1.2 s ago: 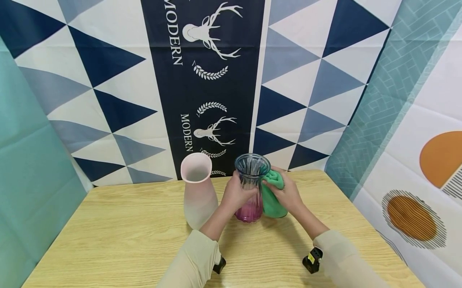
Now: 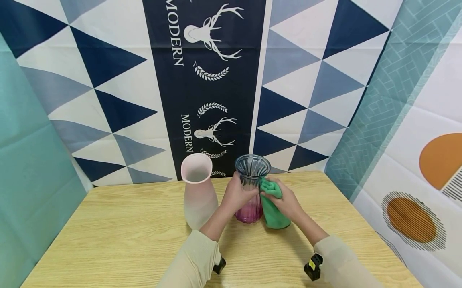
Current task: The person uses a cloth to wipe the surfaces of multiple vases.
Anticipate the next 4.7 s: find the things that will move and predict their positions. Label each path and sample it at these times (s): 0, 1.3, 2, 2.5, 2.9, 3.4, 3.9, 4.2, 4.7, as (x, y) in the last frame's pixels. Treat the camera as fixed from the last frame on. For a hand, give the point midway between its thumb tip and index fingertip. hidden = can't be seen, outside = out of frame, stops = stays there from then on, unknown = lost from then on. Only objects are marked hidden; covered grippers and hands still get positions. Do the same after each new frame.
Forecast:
green cloth: (273, 204) (276, 213) (279, 200) (277, 193) (274, 195) (272, 200) (273, 205) (274, 209) (275, 213)
right hand: (272, 185) (272, 194) (279, 180) (280, 174) (276, 175) (273, 180) (272, 186) (272, 190) (272, 195)

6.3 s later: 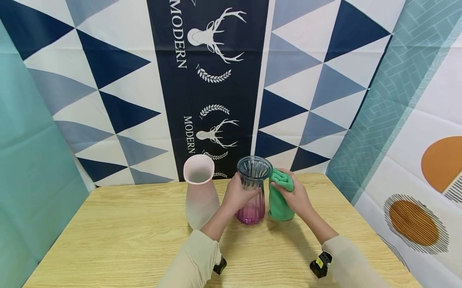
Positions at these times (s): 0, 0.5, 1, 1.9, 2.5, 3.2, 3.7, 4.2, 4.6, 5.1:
green cloth: (279, 196) (276, 196) (273, 201) (275, 209) (276, 215) (276, 208) (277, 194) (275, 195) (272, 198) (271, 204)
right hand: (283, 176) (278, 176) (274, 182) (272, 191) (272, 198) (276, 189) (282, 175) (279, 174) (276, 178) (272, 183)

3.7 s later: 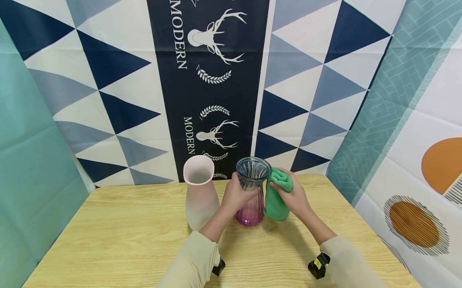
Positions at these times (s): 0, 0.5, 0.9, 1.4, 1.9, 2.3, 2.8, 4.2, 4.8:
green cloth: (277, 195) (275, 196) (272, 199) (271, 205) (272, 210) (273, 213) (274, 213) (274, 197) (273, 203)
right hand: (282, 176) (279, 175) (276, 179) (272, 184) (272, 191) (272, 195) (273, 198) (274, 178) (273, 185)

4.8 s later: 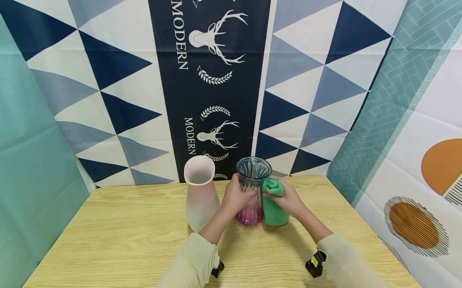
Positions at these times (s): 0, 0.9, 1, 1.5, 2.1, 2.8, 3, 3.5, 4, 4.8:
green cloth: (274, 203) (275, 212) (275, 213) (276, 207) (277, 197) (276, 203) (276, 204) (277, 209) (278, 213) (280, 215)
right hand: (274, 185) (273, 196) (273, 196) (276, 190) (278, 178) (275, 184) (275, 187) (275, 192) (275, 198) (278, 200)

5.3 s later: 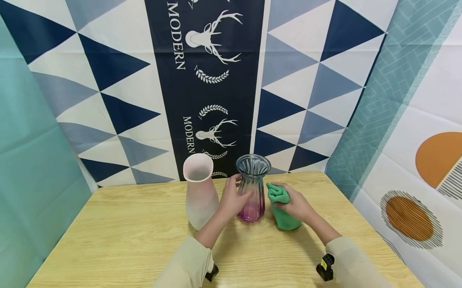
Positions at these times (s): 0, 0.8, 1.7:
left hand: (254, 182) (252, 191) (237, 210)
right hand: (281, 194) (287, 192) (285, 207)

